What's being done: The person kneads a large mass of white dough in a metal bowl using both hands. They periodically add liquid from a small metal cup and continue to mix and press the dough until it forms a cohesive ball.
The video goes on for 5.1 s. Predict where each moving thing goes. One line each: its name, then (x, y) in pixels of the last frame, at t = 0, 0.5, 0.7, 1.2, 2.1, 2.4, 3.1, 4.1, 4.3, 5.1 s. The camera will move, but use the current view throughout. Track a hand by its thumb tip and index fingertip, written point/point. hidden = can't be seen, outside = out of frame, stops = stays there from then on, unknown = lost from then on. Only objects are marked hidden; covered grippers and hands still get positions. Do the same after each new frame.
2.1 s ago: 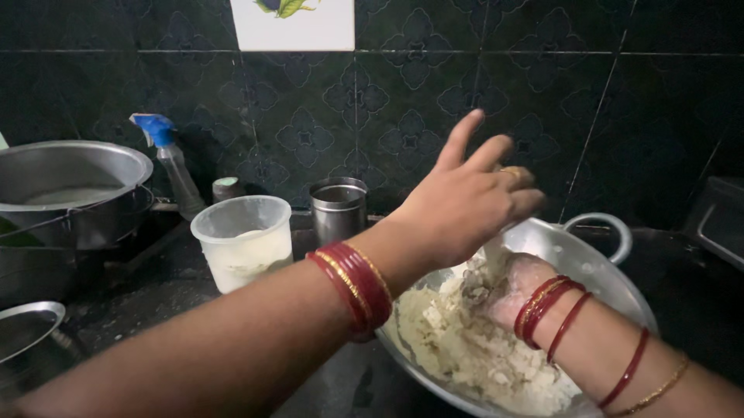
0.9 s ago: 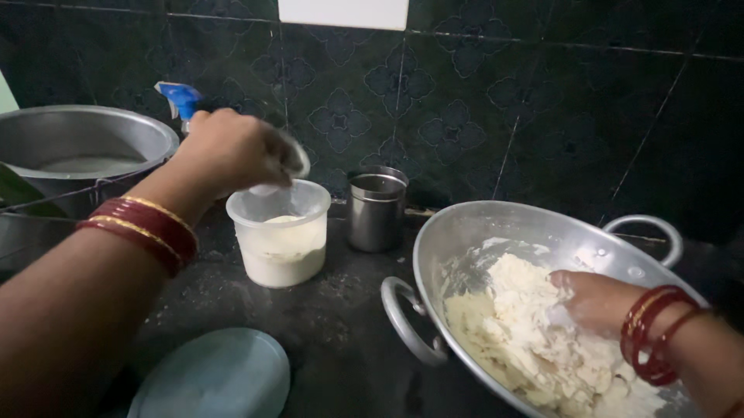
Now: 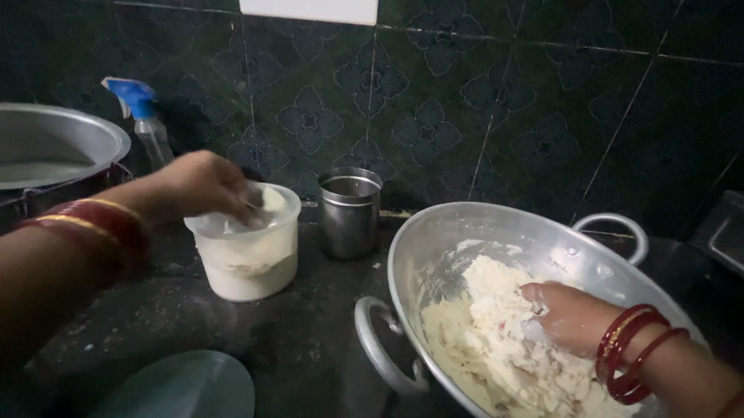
small steel cup: (251, 209) (241, 160) (362, 151) (583, 244) (579, 236) (272, 216) (275, 336) (265, 338) stops
large two-handled metal bowl: (541, 316) (541, 316) (541, 316) (541, 316) (541, 316) (541, 316) (541, 316) (560, 340) (563, 337) (562, 330)
mass of white dough: (517, 337) (532, 336) (529, 334) (520, 349) (518, 349) (542, 351) (535, 338) (549, 352) (542, 341) (547, 340)
left hand: (254, 224)/(246, 204) (257, 171)/(230, 153) (377, 168)/(347, 133) (568, 247)/(599, 237) (622, 228)/(658, 205) (327, 250)/(261, 179) (302, 363)/(258, 300) outside/(417, 341) outside/(423, 337) (491, 417)/(421, 341)
right hand: (530, 321)/(524, 308) (562, 253)/(543, 248) (570, 246)/(538, 240) (570, 272)/(536, 251) (578, 287)/(544, 275) (577, 296)/(544, 299) (583, 249)/(569, 262) (567, 261)/(535, 264) (567, 261)/(535, 263) (559, 298)/(527, 282)

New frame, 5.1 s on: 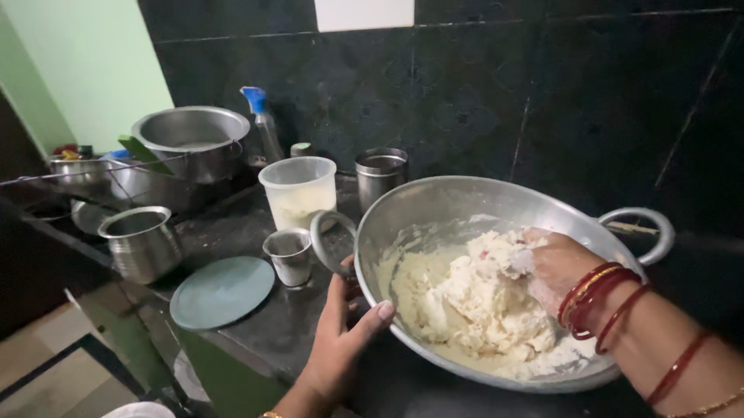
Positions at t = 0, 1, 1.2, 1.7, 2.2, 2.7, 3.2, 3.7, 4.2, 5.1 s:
large two-handled metal bowl: (500, 283) (478, 278) (487, 281) (491, 278) (491, 278) (491, 278) (491, 278) (516, 287) (482, 282) (485, 279)
mass of white dough: (494, 296) (471, 297) (470, 305) (438, 294) (441, 283) (452, 263) (490, 303) (492, 313) (527, 326) (478, 299)
left hand: (386, 307)/(367, 258) (368, 283)/(363, 243) (376, 288)/(369, 242) (376, 243)/(358, 273) outside (664, 309)/(605, 347) (388, 286)/(352, 284) (417, 308)/(410, 272) (393, 290)/(391, 246) (409, 292)/(401, 250)
right hand: (507, 258)/(490, 245) (491, 346)/(450, 275) (469, 319)/(437, 266) (445, 292)/(435, 281) (456, 302)/(445, 286) (452, 299)/(450, 284) (496, 253)/(480, 250) (440, 258)/(456, 263) (563, 359)/(555, 283) (457, 254)/(460, 243)

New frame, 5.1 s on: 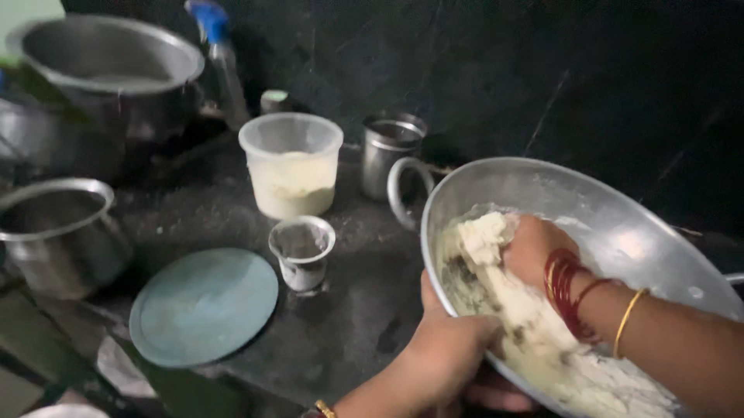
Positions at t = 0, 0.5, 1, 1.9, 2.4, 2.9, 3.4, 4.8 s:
large two-handled metal bowl: (581, 296) (578, 268) (583, 291) (572, 295) (590, 301) (587, 295) (585, 280) (551, 286)
mass of white dough: (523, 296) (510, 266) (533, 294) (561, 307) (553, 316) (502, 336) (526, 246) (555, 326)
left hand: (503, 320)/(462, 252) (485, 303)/(438, 240) (486, 331)/(451, 256) (405, 208)/(392, 207) (417, 232)/(418, 233) (413, 239)/(409, 230) (417, 230)/(406, 218) (396, 212)/(389, 217)
right hand: (499, 244)/(497, 229) (527, 306)/(496, 249) (577, 376)/(534, 300) (584, 253)/(567, 245) (563, 281)/(555, 245) (509, 330)/(447, 298) (525, 212)/(518, 203) (550, 351)/(545, 283)

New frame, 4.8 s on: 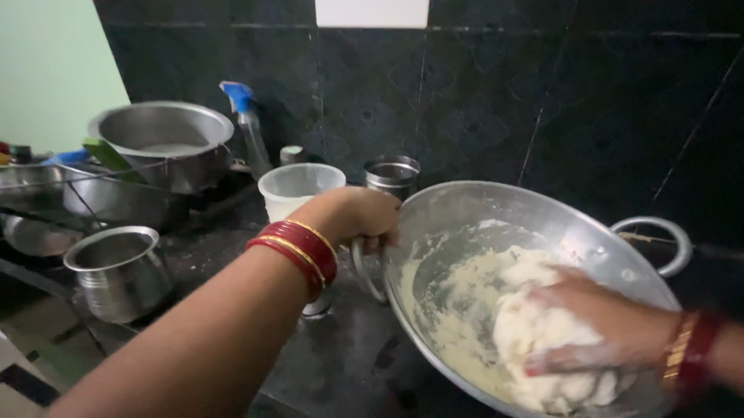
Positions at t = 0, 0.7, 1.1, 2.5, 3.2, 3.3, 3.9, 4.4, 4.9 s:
large two-handled metal bowl: (535, 302) (542, 302) (544, 295) (546, 294) (533, 290) (540, 297) (548, 302) (557, 294) (524, 284)
mass of white dough: (546, 343) (497, 331) (514, 251) (557, 320) (474, 279) (506, 278) (515, 310) (533, 338) (505, 332)
left hand: (392, 242)/(387, 247) (410, 255)/(405, 252) (398, 245)/(400, 238) (458, 346)/(420, 267) (450, 331)/(415, 267) (453, 323)/(413, 260) (453, 324)/(420, 271) (451, 321)/(433, 265) (438, 317)/(415, 256)
right hand: (539, 364)/(538, 304) (488, 287)/(479, 281) (521, 235)/(519, 226) (606, 397)/(561, 298) (497, 244)/(496, 262) (513, 253)/(510, 244) (530, 235)/(533, 250) (536, 319)/(538, 323) (476, 303)/(453, 302)

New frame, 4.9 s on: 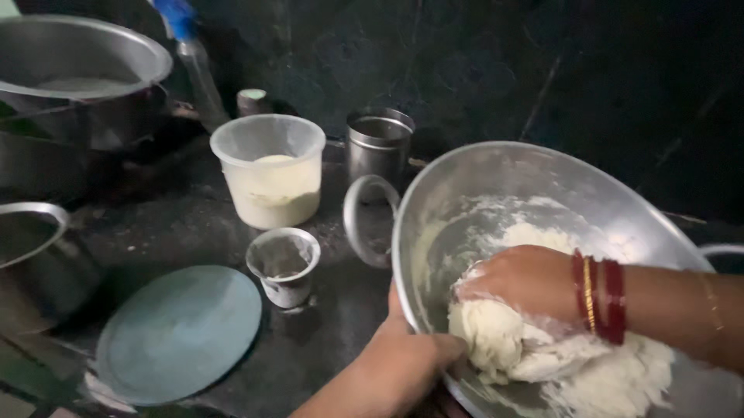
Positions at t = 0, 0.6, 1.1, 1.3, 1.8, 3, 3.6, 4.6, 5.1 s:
large two-handled metal bowl: (558, 290) (564, 306) (599, 325) (584, 316) (578, 312) (574, 306) (566, 306) (592, 320) (590, 318)
mass of white dough: (523, 337) (525, 242) (549, 318) (535, 306) (580, 342) (512, 302) (507, 302) (515, 318) (605, 337)
left hand: (463, 342)/(426, 253) (457, 342)/(417, 272) (476, 348)/(441, 276) (472, 347)/(440, 273) (464, 358)/(429, 263) (453, 349)/(424, 255) (441, 334)/(424, 255) (458, 339)/(447, 269) (449, 336)/(444, 269)
right hand: (491, 303)/(462, 299) (522, 241)/(519, 204) (581, 268)/(556, 254) (509, 244)/(518, 245) (598, 380)/(573, 269) (506, 306)/(525, 314) (590, 362)/(602, 353) (464, 282)/(470, 265) (611, 379)/(591, 269)

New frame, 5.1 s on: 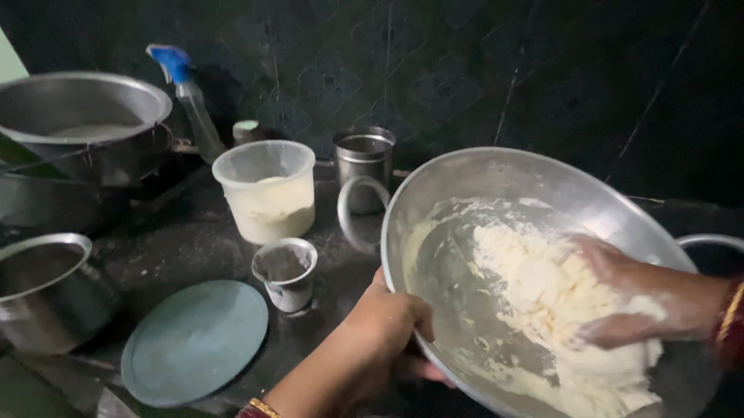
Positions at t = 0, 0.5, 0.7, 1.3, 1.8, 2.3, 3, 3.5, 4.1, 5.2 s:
large two-handled metal bowl: (546, 288) (534, 276) (530, 275) (544, 289) (528, 275) (556, 297) (549, 292) (541, 281) (532, 280) (544, 288)
mass of white dough: (570, 308) (505, 308) (493, 299) (489, 302) (497, 298) (502, 317) (487, 306) (503, 271) (520, 315) (506, 298)
left hand: (426, 321)/(419, 263) (430, 315)/(419, 240) (431, 318)/(409, 243) (423, 310)/(413, 263) (410, 311)/(403, 254) (435, 325)/(436, 270) (425, 308)/(417, 250) (432, 317)/(415, 244) (413, 320)/(402, 262) (429, 316)/(414, 250)
right hand: (576, 343)/(553, 248) (475, 276)/(450, 265) (469, 250)/(457, 234) (504, 336)/(494, 288) (512, 298)/(508, 277) (455, 323)/(439, 281) (467, 329)/(440, 266) (489, 230)/(484, 228) (531, 289)/(509, 305) (465, 266)/(450, 236)

